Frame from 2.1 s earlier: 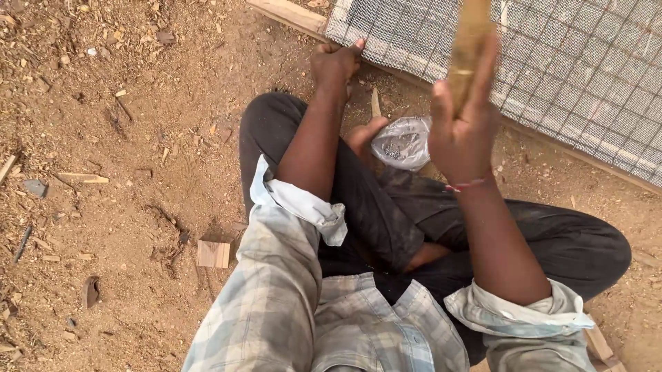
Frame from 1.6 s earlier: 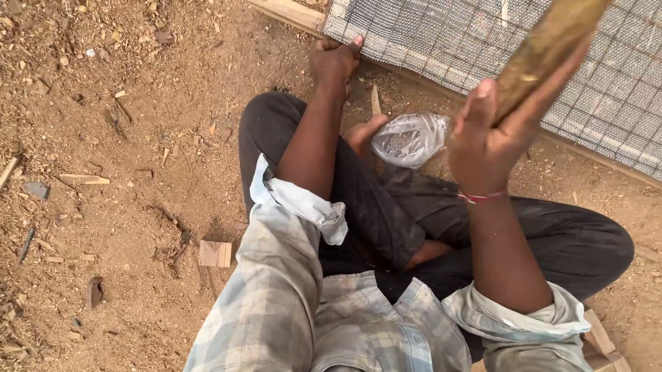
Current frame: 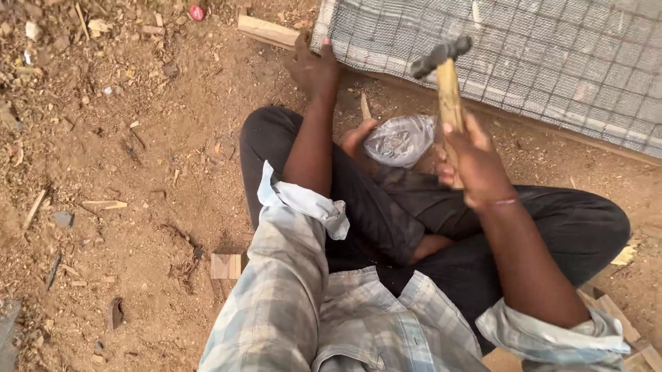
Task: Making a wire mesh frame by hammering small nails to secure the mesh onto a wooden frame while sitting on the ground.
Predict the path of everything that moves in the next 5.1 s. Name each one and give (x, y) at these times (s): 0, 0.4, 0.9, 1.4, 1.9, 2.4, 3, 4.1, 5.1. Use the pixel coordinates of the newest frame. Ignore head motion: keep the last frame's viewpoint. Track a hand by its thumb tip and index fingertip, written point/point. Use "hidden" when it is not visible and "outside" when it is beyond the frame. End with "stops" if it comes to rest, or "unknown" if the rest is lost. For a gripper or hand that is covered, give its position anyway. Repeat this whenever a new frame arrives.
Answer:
ball-peen hammer with wooden handle: (449, 98) (506, 175) (539, 179) (552, 169) (551, 171) (554, 171) (554, 164) (433, 86) (628, 107)
left hand: (324, 43)/(295, 35) (325, 63)/(308, 48) (352, 83)/(340, 59) (401, 137)/(393, 115) (388, 160)/(386, 159) (407, 132)/(417, 131) (397, 68)/(400, 56) (399, 70)/(395, 58) (396, 82)/(380, 59)
right hand: (444, 127)/(439, 118) (498, 165)/(502, 174) (549, 167)/(546, 181) (549, 160)/(546, 177) (546, 156)/(545, 176) (546, 156)/(545, 176) (542, 153)/(543, 164) (429, 130)/(457, 87) (524, 111)/(589, 81)

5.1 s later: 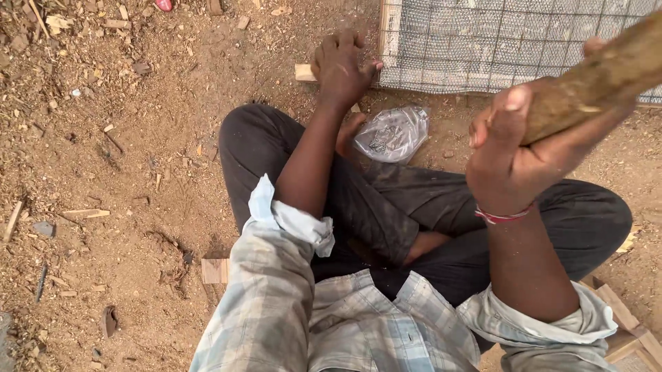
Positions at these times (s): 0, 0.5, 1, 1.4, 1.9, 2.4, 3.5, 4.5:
ball-peen hammer with wooden handle: (605, 77) (573, 48) (486, 36) (423, 55) (443, 57) (434, 82) (479, 97) (484, 88)
left hand: (377, 64)/(358, 41) (376, 68)/(357, 45) (377, 67)/(357, 45) (374, 71)/(354, 37) (377, 72)/(359, 39) (378, 73)/(362, 41) (378, 132)/(376, 134) outside
right hand: (496, 90)/(564, 52) (498, 75)/(557, 33) (463, 54)/(479, 21) (430, 87)/(430, 73) (445, 86)/(443, 70) (433, 97)/(444, 89) (472, 125)/(470, 121) (482, 115)/(474, 119)

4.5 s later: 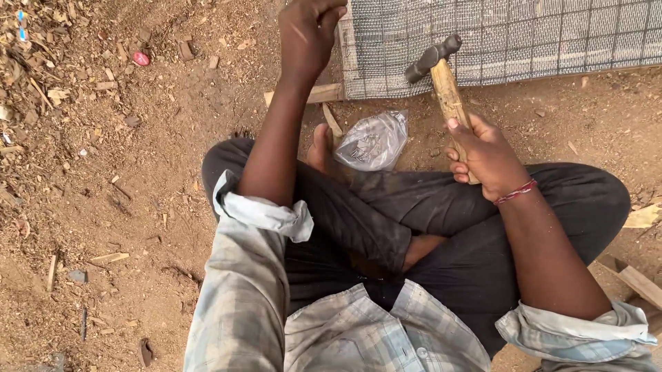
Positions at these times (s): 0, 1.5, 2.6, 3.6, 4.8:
ball-peen hammer with wooden handle: (448, 95) (400, 11) (435, 66) (447, 56) (365, 25)
left hand: (344, 11)/(345, 12) (340, 10)/(329, 5) (306, 28)/(304, 27) outside/(326, 6) (339, 14)/outside
right hand: (449, 124)/(444, 127) (393, 35)/(400, 14) (436, 101)/(436, 87) (448, 92)/(441, 83) (375, 60)/(387, 1)

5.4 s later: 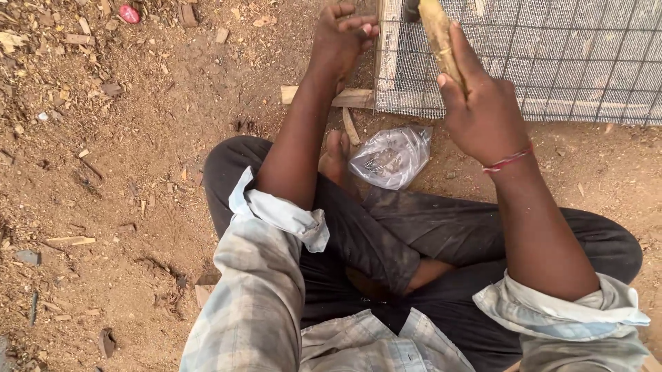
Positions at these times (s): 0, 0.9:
ball-peen hammer with wooden handle: (440, 41) (495, 58)
left hand: (368, 24)/(343, 0) (338, 45)/(332, 23)
right hand: (442, 80)/(462, 21) (461, 102)/(520, 73)

